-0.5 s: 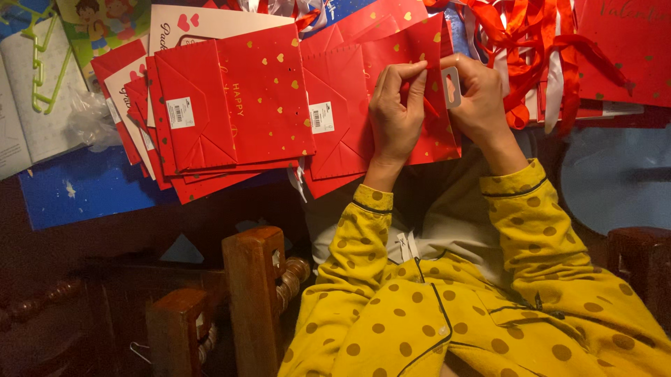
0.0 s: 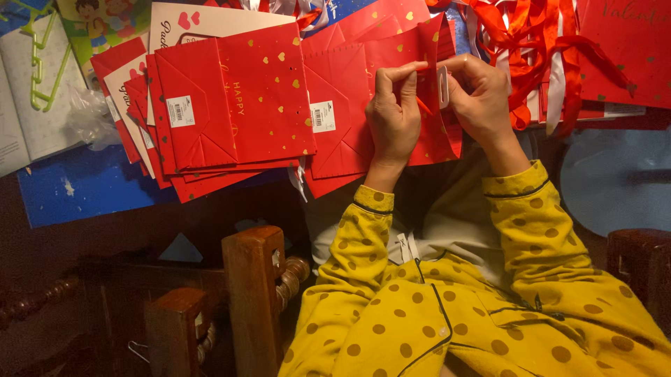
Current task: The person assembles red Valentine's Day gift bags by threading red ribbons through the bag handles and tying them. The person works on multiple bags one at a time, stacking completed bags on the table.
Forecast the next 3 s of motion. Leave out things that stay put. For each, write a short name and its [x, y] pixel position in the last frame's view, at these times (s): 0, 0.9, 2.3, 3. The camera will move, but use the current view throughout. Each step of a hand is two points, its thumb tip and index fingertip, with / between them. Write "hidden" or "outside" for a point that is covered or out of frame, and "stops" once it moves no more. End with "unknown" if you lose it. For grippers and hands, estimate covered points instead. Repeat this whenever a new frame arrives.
red ribbon handle: [419, 96] [421, 72] [415, 79] [403, 84]
left hand: [413, 73]/[410, 70] [406, 69]/[404, 69] [434, 71]/[425, 56] [416, 68]/[412, 65]

